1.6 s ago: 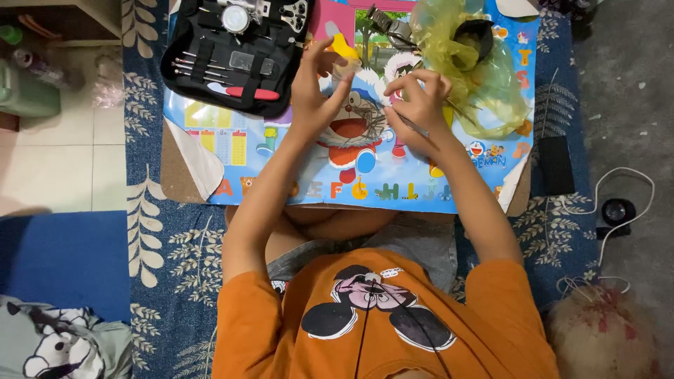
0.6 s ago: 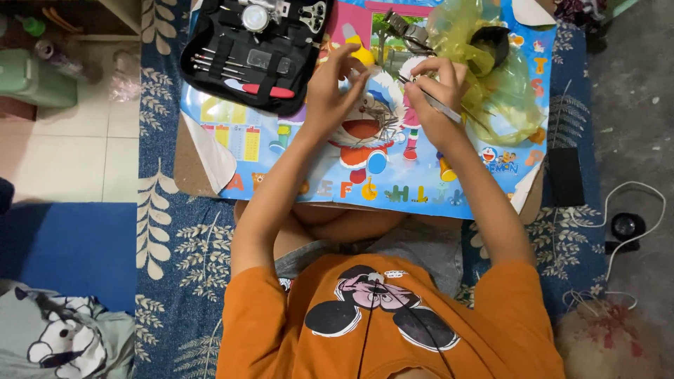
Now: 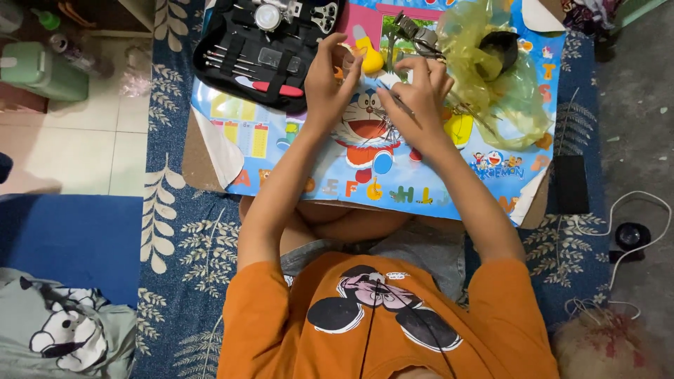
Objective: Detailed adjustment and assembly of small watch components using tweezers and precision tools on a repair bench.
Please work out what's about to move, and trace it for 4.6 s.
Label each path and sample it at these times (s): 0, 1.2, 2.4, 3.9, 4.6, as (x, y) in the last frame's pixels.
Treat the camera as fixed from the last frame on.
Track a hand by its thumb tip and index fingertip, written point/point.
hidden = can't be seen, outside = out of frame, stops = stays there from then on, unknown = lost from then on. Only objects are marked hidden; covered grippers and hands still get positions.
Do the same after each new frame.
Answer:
metal tweezers: (400, 104) (385, 113) (418, 122) (446, 97) (420, 105)
small clear plastic box: (351, 53) (357, 60) (387, 89) (382, 95) (381, 87)
left hand: (359, 62)/(344, 36) (364, 66)/(350, 38) (383, 98)/(386, 77) (390, 91)/(382, 89) (387, 86)/(382, 71)
right hand: (376, 90)/(389, 104) (377, 89)/(377, 73) (402, 103)/(394, 94) (427, 85)/(430, 101) (404, 104)/(414, 110)

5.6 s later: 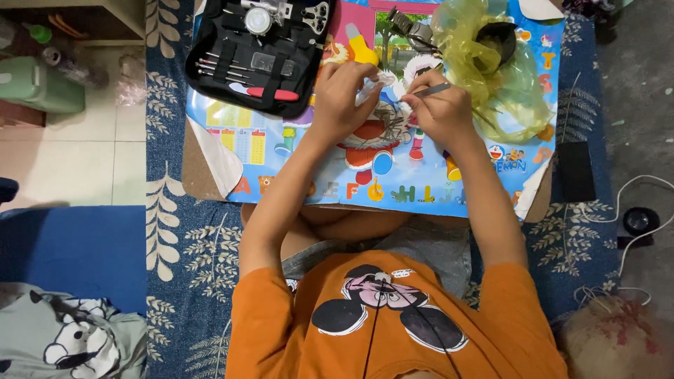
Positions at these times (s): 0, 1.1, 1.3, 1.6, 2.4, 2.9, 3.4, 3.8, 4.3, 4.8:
metal tweezers: (423, 94) (445, 97) (467, 90) (436, 89) (441, 84) (453, 94) (447, 99) (451, 101) (415, 102) (415, 101)
small clear plastic box: (373, 86) (384, 97) (384, 96) (376, 90) (384, 95) (383, 98) (383, 96) (380, 92) stops
left hand: (379, 86)/(375, 70) (394, 102)/(390, 77) (390, 102)/(388, 77) (385, 95)/(384, 74) (392, 100)/(386, 72) (394, 103)/(389, 78) (393, 101)/(388, 74) (388, 96)/(383, 72) stops
right hand: (406, 96)/(410, 104) (423, 94)/(415, 94) (442, 83)/(437, 86) (420, 85)/(422, 99) (420, 76)/(422, 89) (434, 90)/(444, 67) (428, 86)/(437, 107) (428, 89)/(432, 102) (402, 100)/(412, 108) (401, 99)/(412, 111)

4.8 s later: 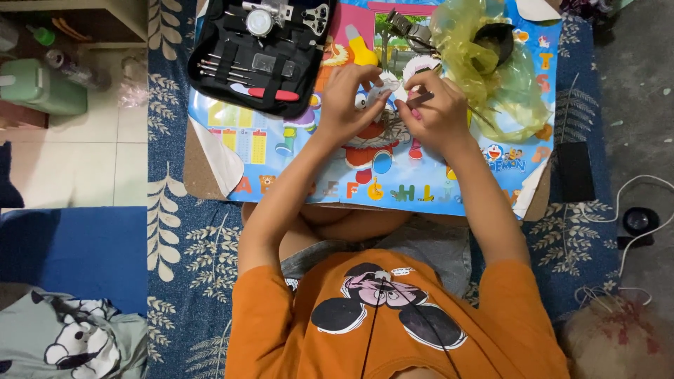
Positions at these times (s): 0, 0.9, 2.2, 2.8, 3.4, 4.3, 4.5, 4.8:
metal tweezers: (415, 102) (458, 93) (420, 90) (439, 93) (443, 81) (414, 85) (419, 83) (445, 81)
small clear plastic box: (379, 91) (383, 98) (378, 89) (379, 92) (373, 90) (369, 82) stops
left hand: (387, 95)/(380, 71) (392, 102)/(388, 77) (385, 94)/(381, 71) (390, 101)/(385, 80) (381, 93)/(380, 73) (375, 86)/(370, 61) stops
right hand: (401, 100)/(412, 112) (443, 84)/(455, 64) (403, 92)/(412, 105) (417, 88)/(440, 56) (426, 78)/(427, 93) (399, 88)/(412, 109) (404, 83)/(417, 111) (426, 72)/(428, 81)

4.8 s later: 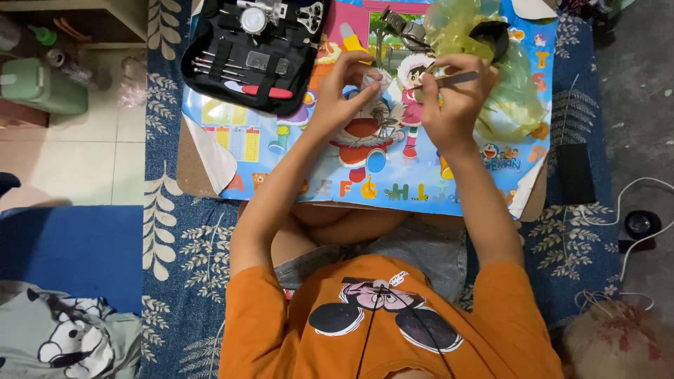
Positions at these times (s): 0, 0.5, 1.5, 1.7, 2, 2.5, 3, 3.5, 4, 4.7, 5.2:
metal tweezers: (444, 81) (467, 87) (436, 98) (429, 103) (425, 104) (430, 103) (435, 101) (434, 93) (401, 84) (419, 73) (433, 77)
left hand: (377, 88)/(371, 60) (384, 98)/(378, 68) (387, 106)/(379, 73) (386, 103)/(379, 73) (385, 102)/(378, 70) (385, 102)/(378, 70) (382, 98)/(376, 68) (372, 84)/(358, 55) (373, 86)/(354, 50) (372, 89)/(354, 47) (375, 93)/(357, 47)
right hand: (425, 73)/(428, 82) (450, 76)/(457, 73) (416, 85)/(420, 101) (407, 95)/(410, 93) (404, 102)/(406, 93) (405, 96)/(408, 97) (408, 92)/(410, 96) (407, 82)/(412, 99) (366, 85)/(384, 76) (397, 67)/(401, 66) (418, 74)/(401, 71)

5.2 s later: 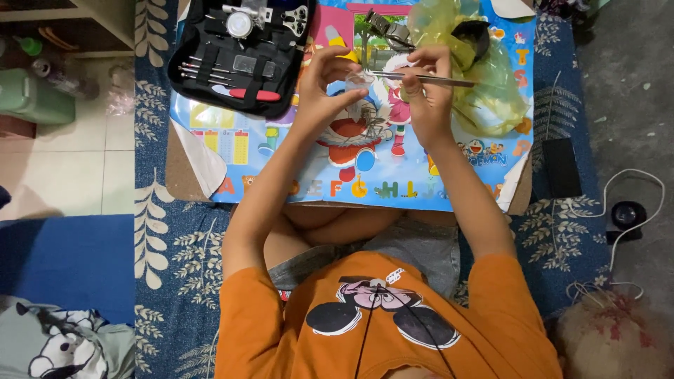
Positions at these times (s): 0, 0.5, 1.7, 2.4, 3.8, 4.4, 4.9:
metal tweezers: (421, 79) (425, 79) (394, 89) (414, 81) (442, 80) (441, 83) (429, 75)
left hand: (367, 97)/(347, 52) (361, 88)/(336, 42) (357, 84)/(332, 40) (361, 85)/(336, 42) (368, 92)/(347, 45) (377, 109)/(367, 62) (378, 107)/(369, 60)
right hand: (407, 76)/(390, 74) (402, 77)/(405, 87) (378, 98)/(382, 105) (393, 88)/(399, 104) (422, 71)/(418, 80) (424, 76)/(422, 79) (413, 71)/(420, 90)

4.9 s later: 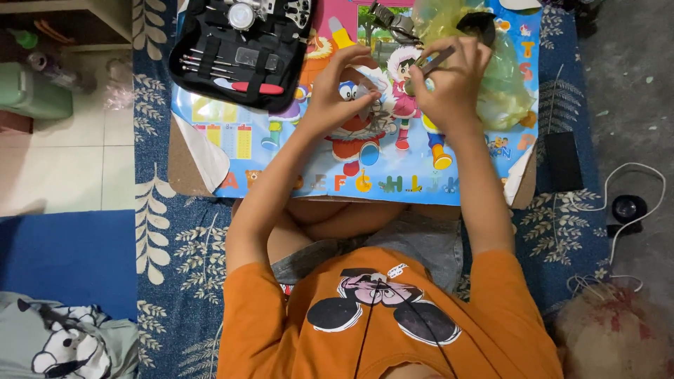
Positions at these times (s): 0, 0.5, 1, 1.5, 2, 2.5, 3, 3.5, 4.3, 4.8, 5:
metal tweezers: (430, 66) (420, 70) (424, 69) (455, 75) (440, 82) (405, 88) (406, 94) (429, 76) (422, 82) (420, 83) (427, 82)
left hand: (378, 99)/(368, 51) (381, 104)/(366, 49) (381, 103)/(367, 49) (383, 110)/(373, 58) (379, 104)/(366, 54) (370, 92)/(351, 39) (370, 91)/(351, 41) (371, 92)/(353, 42) (380, 106)/(373, 57) stops
right hand: (413, 62)/(420, 82) (408, 67)/(417, 84) (407, 68)/(420, 87) (434, 65)/(444, 51) (423, 79)/(429, 61) (388, 95)/(395, 101) (391, 103)/(401, 104) (401, 79)/(408, 83) (396, 82)/(397, 89) (392, 83)/(397, 88) (404, 80)/(407, 94)

